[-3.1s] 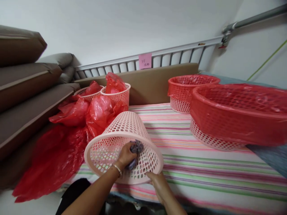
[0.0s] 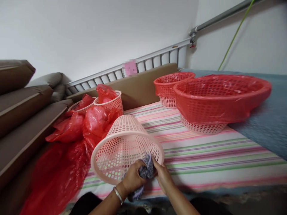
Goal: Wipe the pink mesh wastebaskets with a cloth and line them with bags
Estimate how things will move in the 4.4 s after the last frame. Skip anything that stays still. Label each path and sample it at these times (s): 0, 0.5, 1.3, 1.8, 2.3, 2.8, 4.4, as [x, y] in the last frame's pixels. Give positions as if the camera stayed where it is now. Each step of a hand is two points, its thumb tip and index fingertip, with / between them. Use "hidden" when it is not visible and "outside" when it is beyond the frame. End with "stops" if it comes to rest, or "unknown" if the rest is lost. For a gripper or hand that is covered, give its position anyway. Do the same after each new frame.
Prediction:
pink mesh wastebasket: [127, 148] [123, 154] [127, 149] [124, 153] [121, 155] [125, 154] [124, 152]
blue-gray cloth: [145, 171] [140, 182] [138, 147] [147, 183] [129, 146] [136, 153] [138, 165]
left hand: [147, 177]/[148, 170] [141, 192]/[141, 179] [139, 146]/[139, 141] [141, 179]/[146, 172] [130, 140]/[128, 136] [134, 149]/[134, 146] [135, 165]/[139, 156]
right hand: [152, 156]/[148, 155] [151, 160]/[149, 147] [158, 162]/[150, 149] [152, 171]/[147, 162] [142, 170]/[141, 162] [150, 153]/[148, 151] [144, 162]/[146, 157]

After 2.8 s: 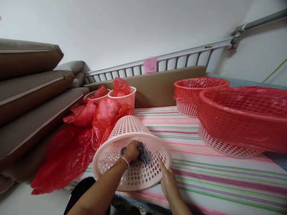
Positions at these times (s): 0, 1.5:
blue-gray cloth: [142, 153] [142, 166]
left hand: [140, 149]/[141, 145] [139, 165]/[144, 158]
right hand: [158, 159]/[156, 155] [150, 166]/[151, 160]

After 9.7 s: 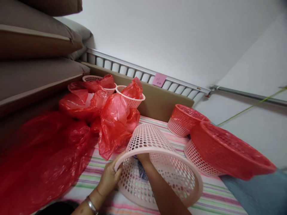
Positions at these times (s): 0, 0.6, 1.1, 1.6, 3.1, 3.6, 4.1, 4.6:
pink mesh wastebasket: [155, 164] [155, 165] [157, 168] [155, 167] [149, 164] [150, 168] [153, 165] [154, 163]
blue-gray cloth: [141, 167] [130, 178] [136, 179] [143, 181] [140, 178] [135, 182] [141, 186] [145, 183]
left hand: [120, 166]/[125, 157] [121, 168]/[127, 154] [120, 170]/[130, 154] [122, 169]/[131, 152] [113, 177]/[120, 168] [113, 177]/[121, 164] [119, 180]/[125, 172] [120, 178]/[126, 178]
right hand: [137, 145]/[136, 143] [135, 183]/[133, 171] unknown

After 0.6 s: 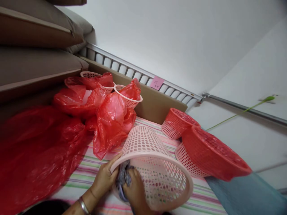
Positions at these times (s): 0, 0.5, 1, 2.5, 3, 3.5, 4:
blue-gray cloth: [123, 178] [129, 180] [136, 181] [133, 178] [128, 182] [133, 186] [137, 183]
left hand: [116, 168]/[122, 154] [114, 170]/[125, 154] [116, 169]/[126, 153] [106, 177]/[115, 168] [107, 176]/[116, 163] [113, 180]/[119, 172] [114, 178]/[120, 178]

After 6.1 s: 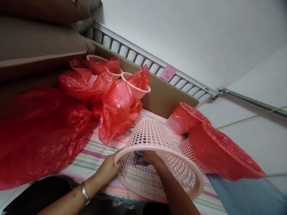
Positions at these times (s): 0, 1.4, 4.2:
pink mesh wastebasket: [155, 157] [154, 158] [159, 163]
left hand: [120, 163]/[128, 153] [116, 162]/[124, 147] [129, 172]/[128, 173]
right hand: [141, 160]/[139, 146] [137, 147]/[138, 140] [140, 146]/[139, 142]

